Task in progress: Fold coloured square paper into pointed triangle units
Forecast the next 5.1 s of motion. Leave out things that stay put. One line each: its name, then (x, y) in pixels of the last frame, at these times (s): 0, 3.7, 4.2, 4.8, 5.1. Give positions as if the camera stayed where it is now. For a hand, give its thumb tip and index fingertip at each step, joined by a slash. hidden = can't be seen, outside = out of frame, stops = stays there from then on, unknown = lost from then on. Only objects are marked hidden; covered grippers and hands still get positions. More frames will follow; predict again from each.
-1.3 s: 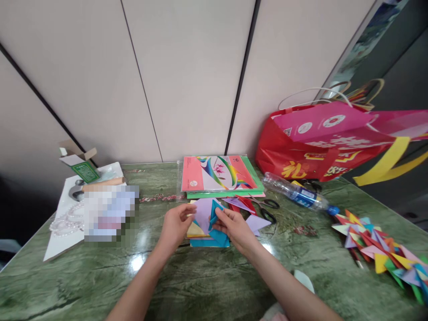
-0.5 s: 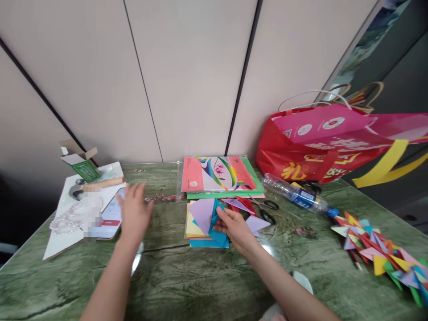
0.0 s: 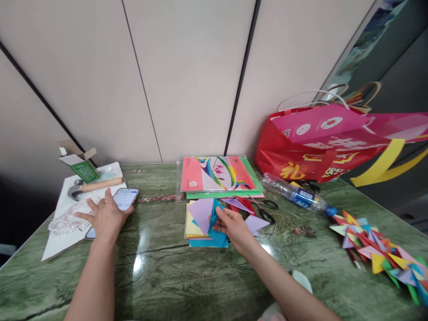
blue folded paper unit: (215, 214) (216, 211) (212, 214) (202, 218) (203, 217)
right hand: (217, 208)/(214, 218) (221, 203)/(217, 212) (217, 206)/(217, 211) (211, 219)/(210, 211) (212, 217)/(209, 211)

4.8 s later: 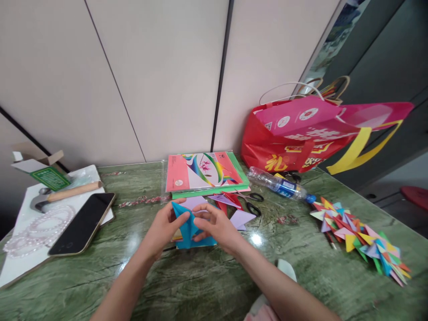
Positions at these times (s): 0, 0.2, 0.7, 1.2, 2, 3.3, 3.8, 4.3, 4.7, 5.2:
blue folded paper unit: (185, 221) (187, 220) (188, 223) (190, 225) (181, 225) (185, 224) (186, 228) (196, 224) (194, 225) (187, 221)
left hand: (191, 212)/(188, 201) (187, 211)/(184, 197) (189, 211)/(181, 192) (191, 212)/(187, 199) (186, 210)/(181, 192) (192, 213)/(188, 201) (196, 215)/(191, 209) (188, 208)/(194, 203) (197, 215)/(195, 202) (195, 214)/(199, 220)
right hand: (194, 222)/(194, 213) (196, 219)/(193, 213) (193, 226)/(194, 215) (197, 215)/(202, 213) (195, 233)/(185, 224) (198, 221)/(195, 212) (196, 221)/(196, 215) (201, 213)/(201, 208) (200, 215)/(198, 204) (198, 218)/(199, 208)

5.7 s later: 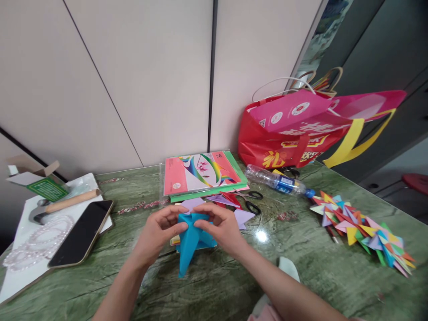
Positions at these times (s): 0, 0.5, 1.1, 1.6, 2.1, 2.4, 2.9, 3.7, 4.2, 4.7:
blue folded paper unit: (190, 237) (193, 243) (192, 244) (191, 240) (191, 240) (189, 237) (188, 226) (193, 226) (193, 225) (190, 209)
left hand: (189, 223)/(189, 212) (192, 227)/(190, 218) (192, 226)/(190, 216) (189, 222)/(186, 215) (191, 222)/(187, 224) (191, 223)/(191, 219) (177, 213)/(189, 213) (189, 223)/(192, 223) (191, 222)/(193, 223) (182, 218)/(188, 216)
right hand: (194, 223)/(193, 211) (198, 219)/(197, 216) (198, 217)/(200, 213) (197, 226)/(196, 218) (194, 225)/(193, 217) (196, 222)/(197, 218) (198, 217)/(200, 216) (196, 220)/(197, 221) (196, 219)/(197, 220) (204, 204)/(201, 204)

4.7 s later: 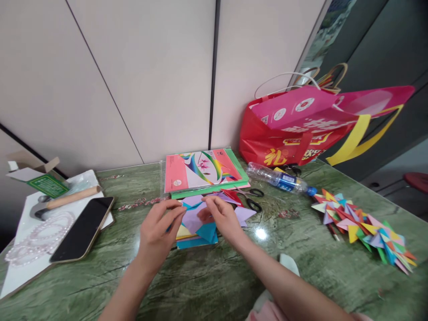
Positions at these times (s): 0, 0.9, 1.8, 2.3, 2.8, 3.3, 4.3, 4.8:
blue folded paper unit: (191, 206) (189, 215) (192, 220) (193, 226) (190, 212) (196, 206) (218, 189) (227, 192)
left hand: (183, 215)/(190, 213) (194, 221)/(189, 223) (202, 227)/(195, 226) (203, 231)/(198, 232) (194, 218)/(189, 220) (195, 216)/(192, 213) (191, 240)/(198, 217) (190, 231)/(197, 229)
right hand: (206, 201)/(202, 201) (196, 218)/(201, 198) (195, 219)/(198, 218) (200, 212)/(209, 224) (194, 224)/(199, 221) (202, 207)/(202, 209) (223, 191)/(224, 182) (234, 190)/(230, 182)

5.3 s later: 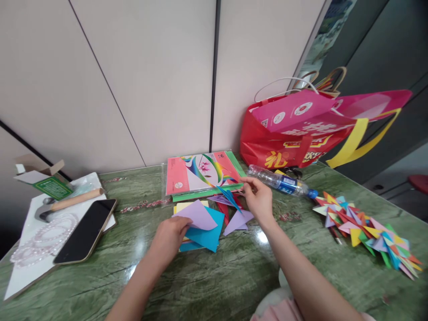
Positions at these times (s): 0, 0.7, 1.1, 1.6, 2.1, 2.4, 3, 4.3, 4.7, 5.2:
lilac paper square: (197, 216) (186, 209) (186, 209) (183, 209) (179, 207) (163, 201) (157, 217) (150, 220) stops
blue paper square: (207, 232) (200, 229) (197, 228) (197, 220) (197, 219) (196, 219) (196, 219) (190, 215) (187, 217) (185, 238)
left hand: (186, 226)/(194, 226) (177, 218)/(178, 221) (174, 218)/(180, 219) (169, 215)/(172, 214) (172, 211)/(174, 211) (148, 203)/(146, 197) (143, 211)/(137, 206) (192, 215)/(188, 197) (187, 215)/(179, 197) (181, 248)/(176, 214)
right hand: (245, 184)/(239, 180) (204, 243)/(206, 229) (215, 245)/(204, 236) (208, 242)/(203, 229) unknown

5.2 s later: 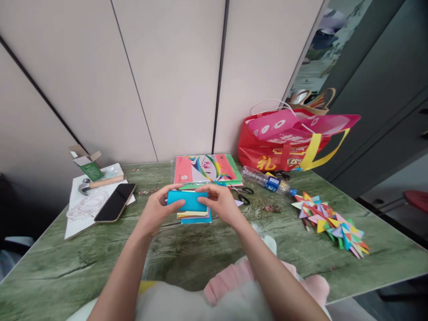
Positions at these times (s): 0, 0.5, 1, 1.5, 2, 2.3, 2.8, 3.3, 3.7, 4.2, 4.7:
blue paper square: (188, 201) (189, 209) (190, 209) (189, 209) (189, 209) (189, 209) (190, 209) (191, 209) (191, 209) (191, 208) (191, 217)
left hand: (186, 201)/(183, 187) (186, 204)/(184, 199) (186, 205)/(183, 200) (185, 205)/(182, 201) (185, 204)/(182, 200) (185, 205)/(183, 201) (185, 206)/(183, 201) (185, 206)/(184, 200) (186, 207)/(184, 201) (187, 206)/(185, 201) (189, 212)/(189, 208)
right hand: (198, 200)/(196, 193) (197, 206)/(197, 202) (197, 205)/(197, 203) (197, 205)/(197, 203) (197, 205)/(197, 203) (197, 204)/(197, 203) (198, 203)/(197, 202) (199, 203)/(198, 202) (200, 202)/(198, 202) (200, 201)/(198, 201) (198, 207)/(197, 209)

